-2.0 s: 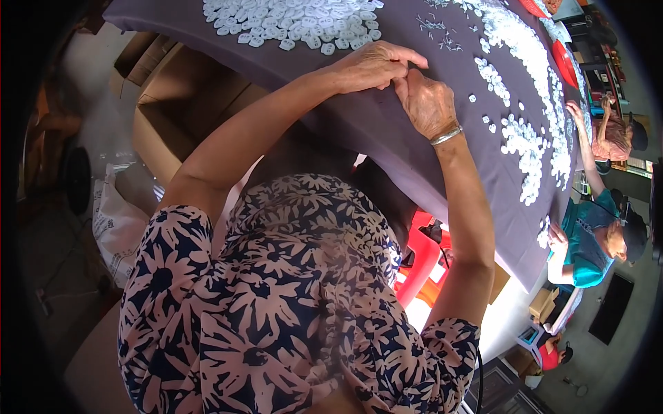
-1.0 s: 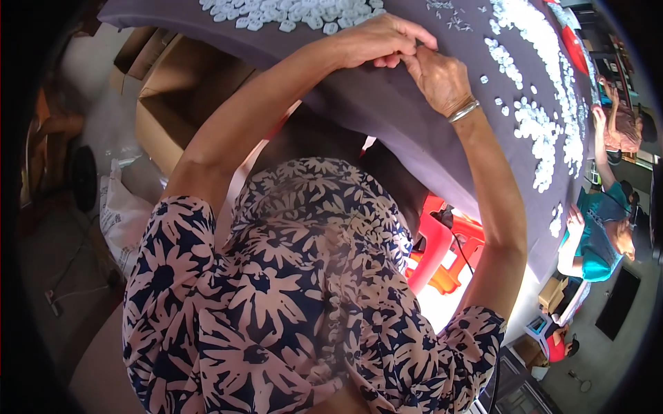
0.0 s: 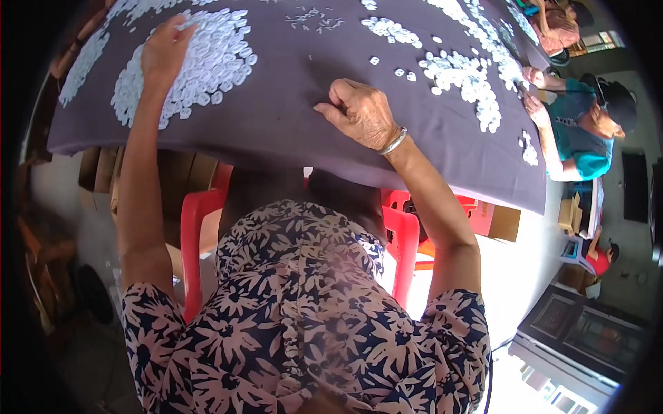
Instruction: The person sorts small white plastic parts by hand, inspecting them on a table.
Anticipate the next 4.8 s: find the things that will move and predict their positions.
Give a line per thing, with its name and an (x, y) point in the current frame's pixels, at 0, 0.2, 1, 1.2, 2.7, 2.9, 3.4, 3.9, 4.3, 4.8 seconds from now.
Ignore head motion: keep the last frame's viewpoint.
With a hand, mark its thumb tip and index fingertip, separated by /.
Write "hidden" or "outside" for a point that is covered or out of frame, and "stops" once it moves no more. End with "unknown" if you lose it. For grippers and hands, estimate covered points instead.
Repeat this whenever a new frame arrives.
left hand: (195, 28)/(191, 23) (232, 46)/(233, 40) (314, 79)/(314, 79) (315, 79)/(315, 79) (300, 73)/(295, 46) (302, 75)/(299, 48) (301, 74)/(297, 50) (299, 70)/(290, 48) stops
right hand: (323, 107)/(346, 103) (361, 87)/(372, 87) (412, 78)/(414, 71) (416, 85)/(416, 76) (314, 71)/(311, 71) (314, 71)/(311, 73) (313, 71)/(310, 73) (337, 49)/(334, 49) (313, 55)/(321, 51) (315, 53)/(313, 52)

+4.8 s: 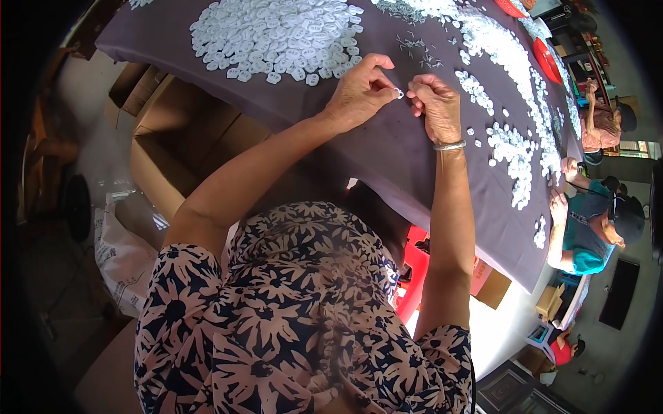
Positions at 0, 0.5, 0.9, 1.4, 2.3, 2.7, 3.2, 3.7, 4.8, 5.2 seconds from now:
right hand: (413, 85)/(410, 83) (414, 88)/(410, 85) (409, 87)/(404, 84) (407, 89)/(402, 90) (399, 85)/(397, 89) (390, 92)/(397, 96) (496, 159)/(496, 159) (489, 158)/(493, 157) (417, 82)/(414, 80) (413, 85)/(411, 81)

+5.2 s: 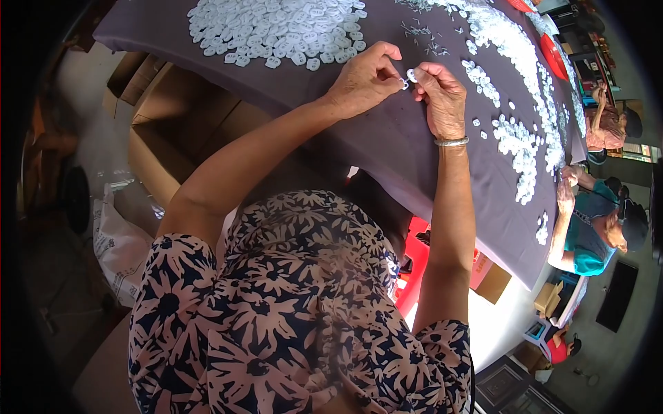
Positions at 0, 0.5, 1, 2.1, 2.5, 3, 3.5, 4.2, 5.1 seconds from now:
small white square plastic insert: (484, 135) (484, 135) (484, 135) (484, 135) (484, 135) (484, 135) (484, 135) (477, 136) (432, 97)
left hand: (400, 84)/(398, 61) (399, 83)/(398, 60) (397, 81)/(394, 58) (395, 81)/(404, 74) (389, 83)/(405, 78) (360, 39)/(364, 30) (382, 72)/(387, 66) (381, 80)/(383, 74) (389, 78)/(393, 72)
right hand: (418, 72)/(416, 69) (409, 76)/(409, 72) (397, 92)/(404, 77) (382, 91)/(399, 89) (379, 92)/(392, 94) (428, 91)/(442, 94) (498, 135)/(503, 129) (475, 139)/(480, 134) (471, 103)/(471, 100)

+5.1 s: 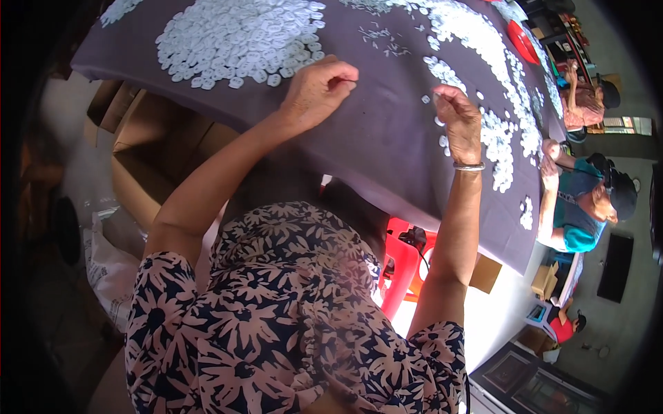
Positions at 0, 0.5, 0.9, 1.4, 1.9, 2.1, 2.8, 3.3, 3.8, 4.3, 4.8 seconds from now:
small white square plastic insert: (395, 97) (356, 77) (356, 82) (352, 78) (352, 81) stops
left hand: (351, 84)/(354, 77) (356, 81)/(355, 54) (354, 81)/(352, 58) (347, 81)/(351, 65) (348, 82)/(353, 64) stops
right hand: (437, 99)/(436, 95) (366, 75)/(365, 74) (363, 80)/(359, 79) (358, 80)/(354, 79) (402, 90)/(403, 86) (448, 113)/(449, 108) (446, 126)/(443, 118) (408, 63)/(407, 60) (390, 58)/(396, 56) (372, 73)/(371, 65) (363, 72)/(361, 67)

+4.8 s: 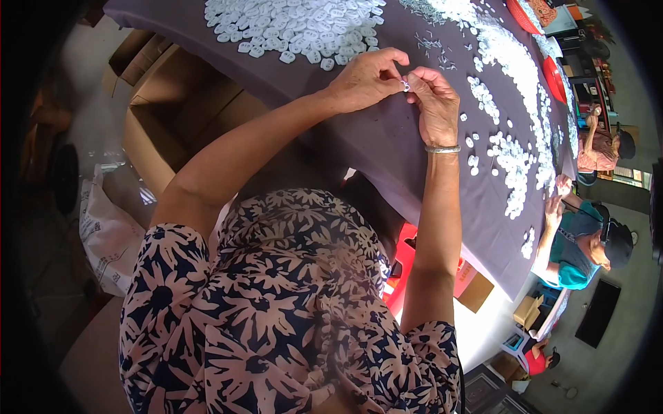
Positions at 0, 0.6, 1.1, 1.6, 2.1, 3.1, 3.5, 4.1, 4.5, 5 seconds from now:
small white square plastic insert: (405, 87) (407, 87) (403, 84) (396, 76) (402, 82) (397, 79) (399, 81) (406, 86) stops
white rounded plastic cap: (469, 143) (469, 143) (469, 143) (469, 143) (469, 143) (469, 143) (468, 141) (442, 87) (416, 74) (410, 78)
left hand: (402, 85)/(407, 65) (402, 85)/(406, 62) (399, 82)/(397, 56) (394, 74)/(384, 50) (398, 81)/(394, 55) (394, 78)/(391, 69) (396, 81)/(393, 71) (401, 84)/(402, 71) (399, 85)/(402, 66) (400, 89)/(405, 67)
right hand: (412, 77)/(411, 72) (416, 77)/(414, 73) (408, 77)/(410, 73) (404, 70)/(406, 71) (424, 74)/(412, 69) (475, 133)/(476, 129) (472, 144)/(474, 138) (446, 91)/(442, 83) (422, 73)/(418, 67) (418, 77)/(413, 71)

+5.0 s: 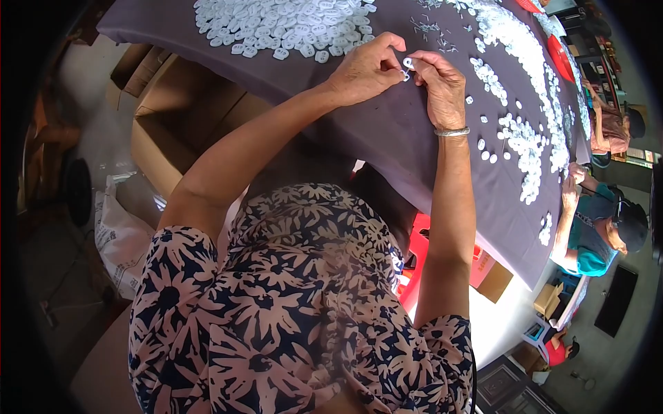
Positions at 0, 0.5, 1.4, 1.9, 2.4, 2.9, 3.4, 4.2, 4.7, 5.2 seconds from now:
small white square plastic insert: (405, 76) (405, 76) (405, 71) (407, 72) (404, 78) (396, 71) (389, 64) hidden hidden hidden
white rounded plastic cap: (408, 63) (408, 65) (406, 67) (408, 69) (405, 75) (399, 69) (392, 63) hidden hidden hidden
small white square plastic insert: (484, 119) (484, 119) (484, 119) (484, 119) (484, 119) (484, 119) (484, 119) (484, 119) (483, 118) (427, 89)
left hand: (399, 75)/(402, 53) (399, 75)/(403, 51) (398, 72)/(401, 52) (401, 68)/(405, 49) (399, 71)/(403, 51) (395, 74)/(412, 59) (384, 54)/(391, 41) (411, 77)/(403, 83) (417, 78)/(391, 94) (415, 88)/(419, 62)
right hand: (416, 62)/(412, 56) (415, 63)/(410, 57) (399, 81)/(402, 66) (399, 77)/(405, 62) (391, 80)/(405, 71) (388, 82)/(406, 88) (380, 78)/(403, 83) (491, 118)/(492, 115) (483, 118)/(486, 113) (431, 84)/(426, 80)

